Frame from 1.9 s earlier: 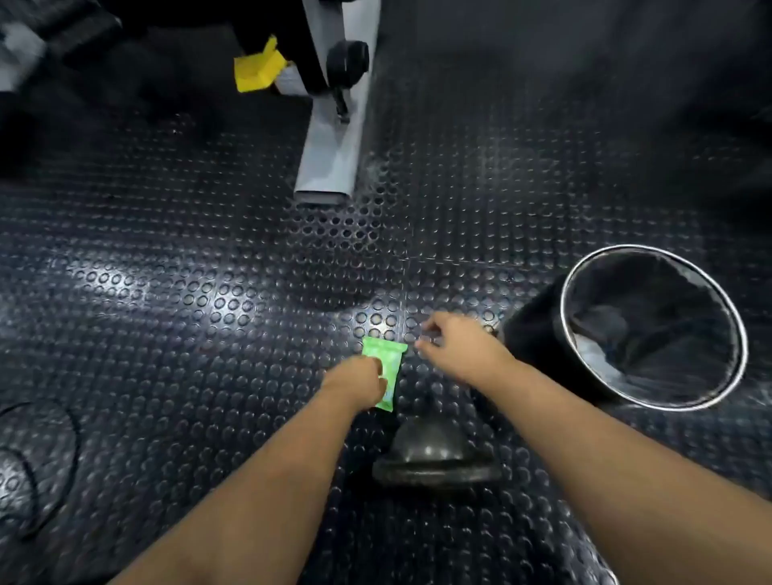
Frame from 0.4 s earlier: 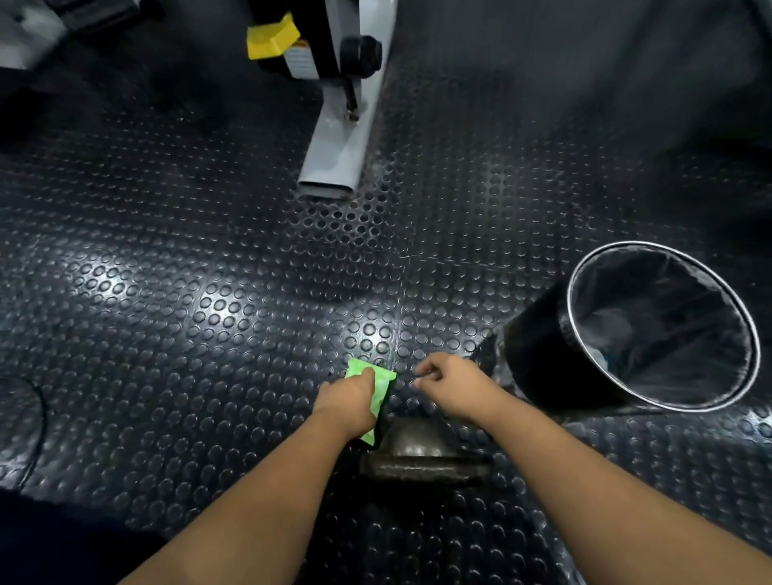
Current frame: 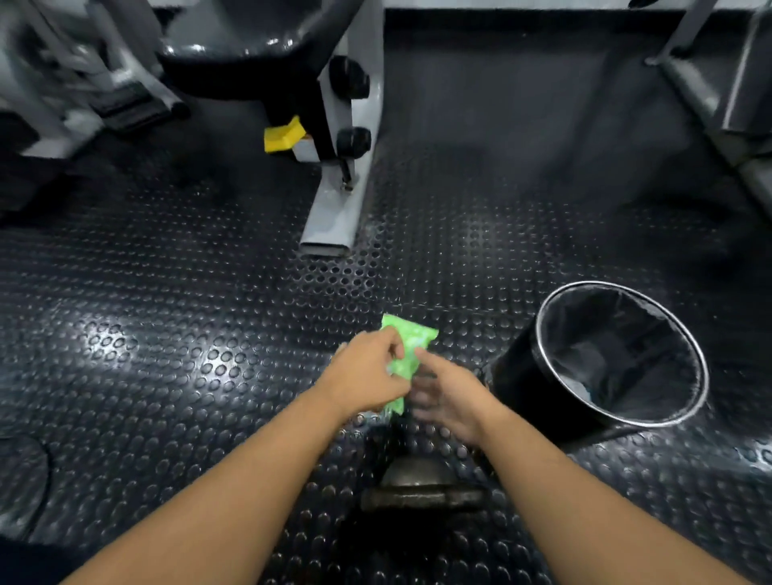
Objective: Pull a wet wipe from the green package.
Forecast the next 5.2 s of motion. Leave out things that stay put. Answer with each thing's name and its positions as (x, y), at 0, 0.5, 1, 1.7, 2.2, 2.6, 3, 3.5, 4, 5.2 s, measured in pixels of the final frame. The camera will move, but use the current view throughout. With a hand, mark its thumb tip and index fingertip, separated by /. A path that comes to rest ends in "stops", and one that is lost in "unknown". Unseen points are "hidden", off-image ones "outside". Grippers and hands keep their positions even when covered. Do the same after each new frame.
green wet wipe package: (404, 357) (475, 339) (474, 500) hidden (396, 484) (380, 448) (400, 466) (375, 444) (343, 433) (320, 579)
white wet wipe: hidden hidden hidden hidden hidden (378, 418) (378, 419) (352, 397) (301, 373) (352, 447)
left hand: (401, 382)/(400, 361) (475, 313)/(475, 295) (467, 350)/(462, 341) (465, 559)/outside (372, 431)/(370, 441) (372, 419)/(358, 421) (410, 441)/(381, 380) (342, 387)/(346, 400) (251, 325)/(277, 322) (337, 360)/(378, 312)
right hand: (411, 351)/(403, 368) (458, 328)/(420, 311) (490, 495)/(397, 334) (512, 492)/(402, 430) (410, 399)/(378, 389) (392, 405)/(368, 392) (392, 413)/(381, 394) (371, 400)/(361, 379) (350, 406)/(340, 392) (498, 385)/(340, 400)

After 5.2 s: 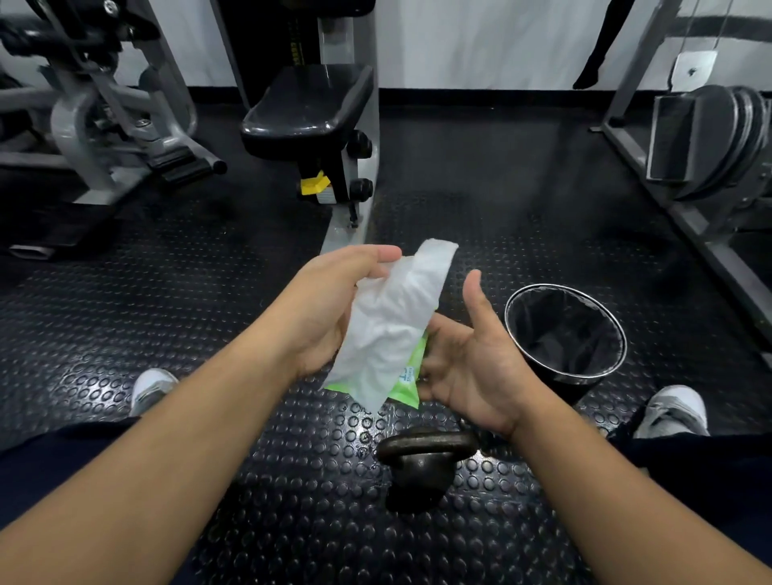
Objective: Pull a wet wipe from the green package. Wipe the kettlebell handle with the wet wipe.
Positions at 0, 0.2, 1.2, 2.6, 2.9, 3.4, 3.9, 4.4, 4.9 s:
green wet wipe package: (386, 356) (385, 353) (357, 421) stops
white wet wipe: (392, 323) (390, 332) (456, 355) (506, 438) (478, 446) (472, 438) (469, 448) (474, 433) (463, 447)
black kettlebell: (423, 466) (423, 466) (423, 466) (437, 462) (437, 462) (440, 463) (427, 460) (428, 461) (434, 465)
left hand: (386, 276)/(403, 258) (374, 254)/(387, 229) (357, 423)/(340, 418) (438, 456)/(449, 429) (440, 454)/(451, 423) (438, 460)/(446, 426) (439, 461)/(454, 427) (467, 456)/(460, 434) (462, 451)/(463, 434)
right hand: (458, 279)/(382, 312) (399, 325)/(384, 317) (450, 342)/(451, 349) (530, 435)/(519, 455) (483, 433)/(473, 438) (484, 387)/(468, 416) (470, 386)/(458, 415) (487, 397)/(461, 422) (477, 408)/(450, 432)

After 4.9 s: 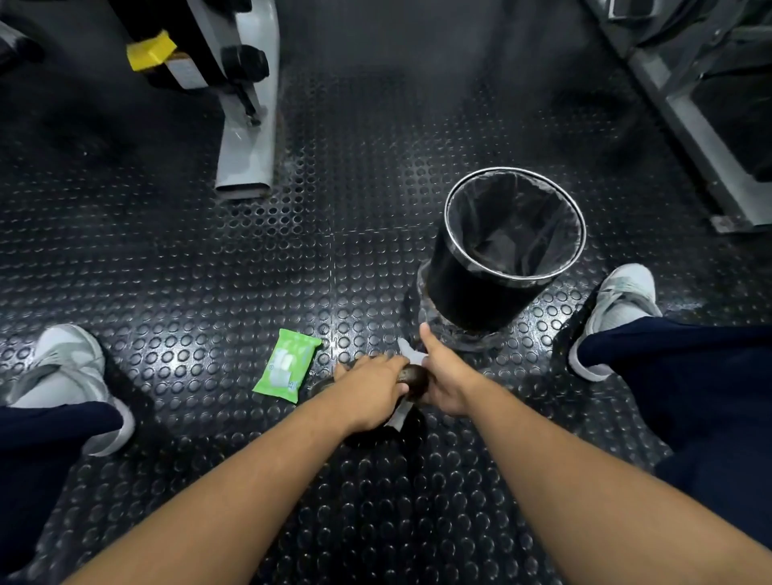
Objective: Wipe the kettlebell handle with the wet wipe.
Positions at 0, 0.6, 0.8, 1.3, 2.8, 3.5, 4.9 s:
white wet wipe: (409, 374) (409, 355) (421, 370) (416, 355) (411, 368) (397, 364) (403, 361)
left hand: (406, 383)/(407, 362) (409, 382)/(400, 362) (411, 384)/(401, 341) (418, 392)/(405, 335) (408, 378)/(408, 359) (407, 375)/(405, 363) (402, 381)/(402, 363)
right hand: (421, 330)/(394, 360) (421, 328)/(396, 356) (412, 311)/(405, 344) (416, 323)/(393, 354) (402, 309)/(398, 346) (383, 328)/(382, 373) (407, 325)/(385, 363)

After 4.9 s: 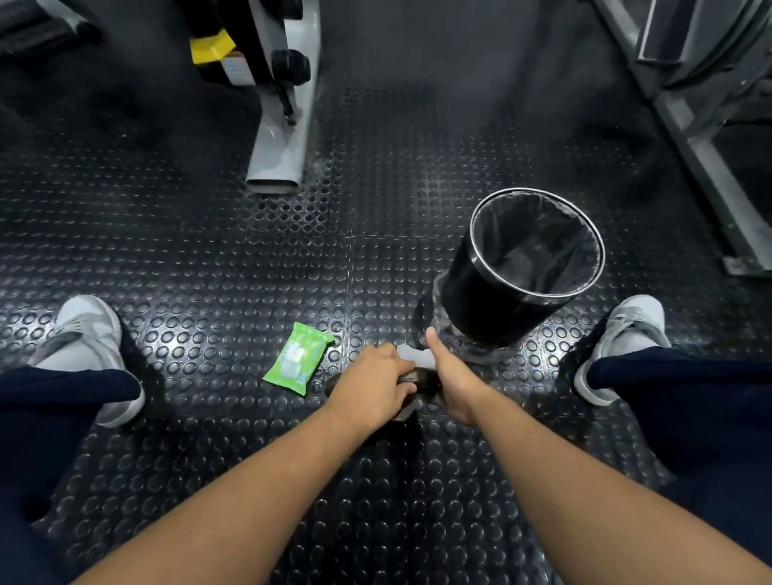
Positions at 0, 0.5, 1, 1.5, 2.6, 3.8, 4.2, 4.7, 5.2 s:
white wet wipe: (416, 363) (416, 359) (416, 363) (423, 378) (427, 376) (426, 374) (427, 378) (421, 379) (420, 377)
left hand: (415, 381)/(416, 364) (420, 384)/(406, 368) (417, 381)/(404, 363) (420, 383)/(408, 367) (399, 380)/(399, 375) (405, 378)/(399, 371) (409, 383)/(403, 367) (410, 386)/(402, 370) (411, 381)/(405, 365)
right hand: (424, 328)/(398, 364) (412, 324)/(403, 364) (406, 322)/(405, 365) (403, 313)/(405, 351) (407, 319)/(420, 348) (418, 316)/(417, 351) (431, 327)/(413, 359) (431, 337)/(404, 375) (411, 333)/(406, 373)

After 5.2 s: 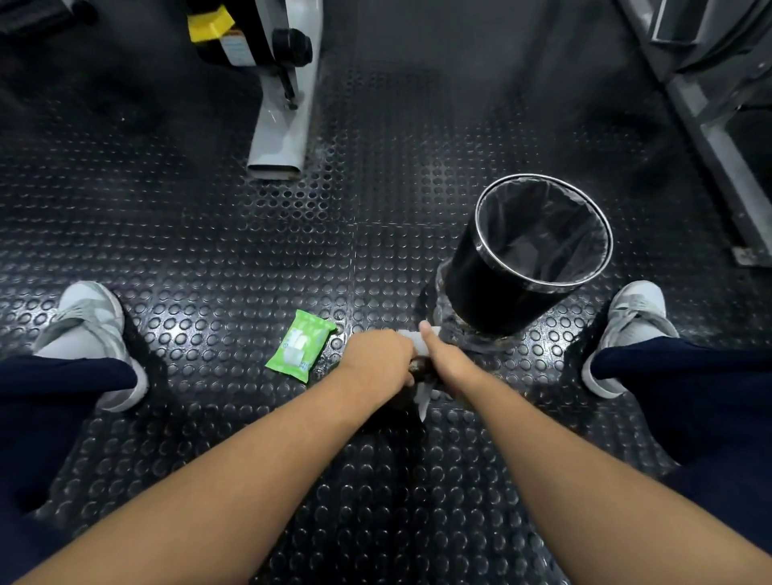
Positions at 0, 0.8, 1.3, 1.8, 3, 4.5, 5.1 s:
white wet wipe: (422, 365) (443, 378) (445, 371) (444, 380) (427, 354) (425, 389) (426, 366)
left hand: (414, 369)/(408, 353) (392, 364)/(402, 357) (394, 369)/(401, 356) (392, 368)/(396, 360) (397, 369)/(401, 355) (400, 374)/(407, 359) (402, 374)/(405, 355)
right hand: (415, 321)/(409, 361) (386, 325)/(408, 361) (384, 329)/(409, 359) (386, 324)/(399, 351) (385, 317)/(406, 355) (379, 328)/(395, 365) (383, 327)/(400, 363)

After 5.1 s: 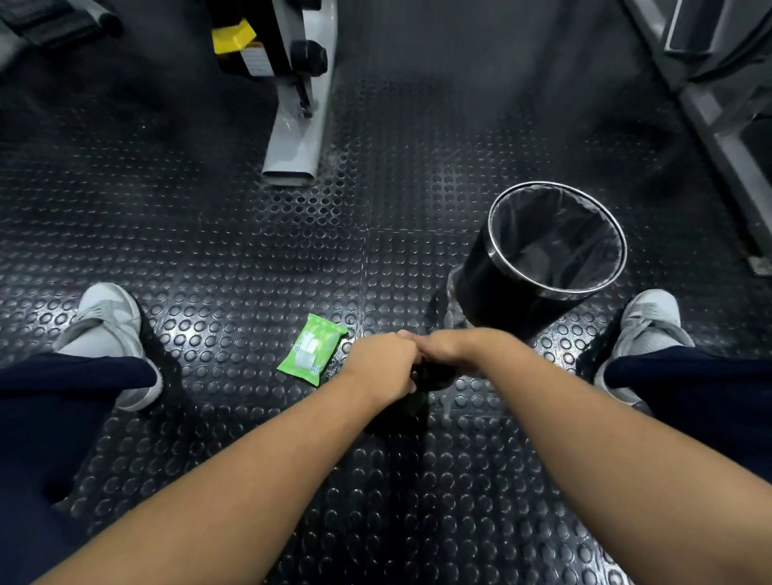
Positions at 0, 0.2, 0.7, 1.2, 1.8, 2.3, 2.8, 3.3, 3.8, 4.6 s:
white wet wipe: (438, 371) (438, 363) (434, 358) (438, 368) (444, 370) (434, 383) (437, 370) (427, 368) (425, 379) (414, 382)
right hand: (396, 332)/(412, 368) (400, 323)/(424, 360) (394, 323)/(415, 368) (397, 326)/(430, 367) (402, 333)/(421, 367) (451, 356)/(439, 370) (467, 311)/(431, 341) (446, 303)/(427, 328) (466, 323)/(425, 343) (463, 327)/(427, 355)

